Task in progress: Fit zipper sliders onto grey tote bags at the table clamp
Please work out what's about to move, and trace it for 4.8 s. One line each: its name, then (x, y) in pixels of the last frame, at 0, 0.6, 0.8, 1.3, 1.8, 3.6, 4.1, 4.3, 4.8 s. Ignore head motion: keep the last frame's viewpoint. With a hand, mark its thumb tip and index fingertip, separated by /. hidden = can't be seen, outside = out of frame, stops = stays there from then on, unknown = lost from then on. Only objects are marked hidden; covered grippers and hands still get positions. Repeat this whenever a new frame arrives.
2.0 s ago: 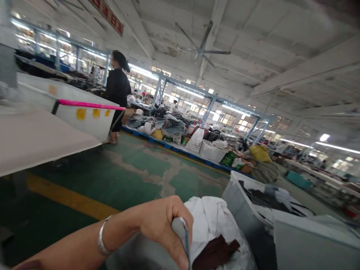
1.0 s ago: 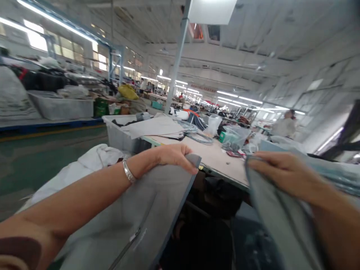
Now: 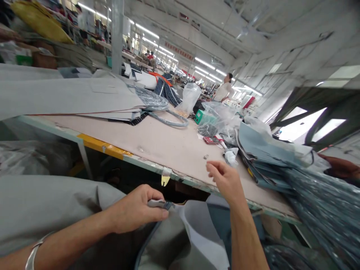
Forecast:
grey tote bag with blue zipper: (129, 236) (100, 259) (96, 261) (91, 264) (89, 269) outside (31, 232) (48, 240) (92, 261)
small metal zipper slider: (205, 157) (195, 171) (173, 188) (162, 186) stops
left hand: (167, 216)/(157, 219) (154, 218)/(144, 220) (149, 219)/(140, 222) (145, 220)/(137, 224) (147, 221)/(138, 225) (149, 225)/(142, 228) (145, 233)/(143, 222) unknown
right hand: (205, 166)/(204, 167) (195, 169)/(197, 166) (169, 190)/(172, 188) (157, 189)/(162, 187) (156, 188)/(163, 183) (161, 210)/(164, 193) unknown

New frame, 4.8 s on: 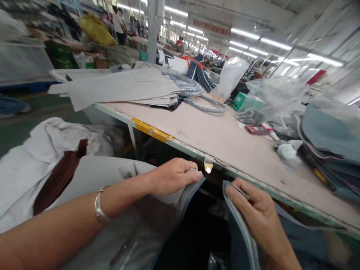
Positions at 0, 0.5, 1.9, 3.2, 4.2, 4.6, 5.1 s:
grey tote bag with blue zipper: (152, 221) (161, 210) (167, 204) (173, 200) stops
left hand: (201, 174)/(188, 182) (203, 166)/(190, 174) (205, 165)/(192, 172) (208, 173)/(203, 173) (204, 171)/(201, 173) (205, 171)/(201, 171) (207, 169)/(202, 171)
right hand: (226, 187)/(232, 205) (212, 178)/(222, 195) (210, 171)/(216, 187) (211, 169)/(213, 186) (209, 172)/(213, 187) (209, 172)/(213, 186) (210, 169)/(211, 184)

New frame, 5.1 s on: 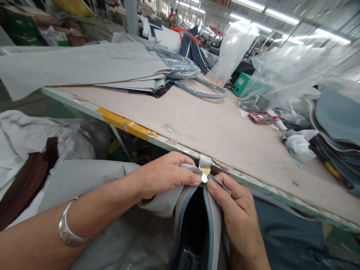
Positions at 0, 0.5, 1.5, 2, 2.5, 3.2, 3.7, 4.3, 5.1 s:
left hand: (204, 182)/(197, 182) (202, 181)/(192, 182) (202, 187)/(196, 182) (200, 188)/(195, 184) (201, 186)/(195, 182) (207, 182)/(197, 181) (207, 181)/(194, 182) (201, 187)/(192, 182) (199, 189)/(196, 184)
right hand: (208, 179)/(211, 198) (208, 182)/(210, 197) (208, 185)/(210, 201) (207, 186)/(210, 202) (207, 183)/(211, 200) (209, 179)/(209, 195) (210, 178)/(211, 193) (208, 184)/(208, 200) (207, 185)/(207, 199)

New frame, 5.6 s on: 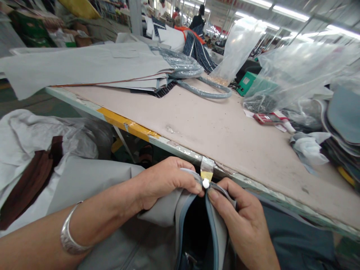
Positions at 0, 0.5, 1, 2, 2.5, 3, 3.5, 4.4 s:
left hand: (203, 194)/(198, 189) (204, 194)/(201, 190) (204, 194)/(200, 190) (214, 188)/(203, 185) (209, 187)/(200, 187) (205, 190)/(198, 187) (206, 190)/(197, 187) (209, 185)/(199, 186)
right hand: (210, 190)/(210, 206) (210, 188)/(211, 204) (211, 190)/(212, 206) (210, 185)/(211, 201) (210, 183)/(214, 199) (209, 191)/(213, 205) (209, 188)/(211, 204) (212, 183)/(212, 199)

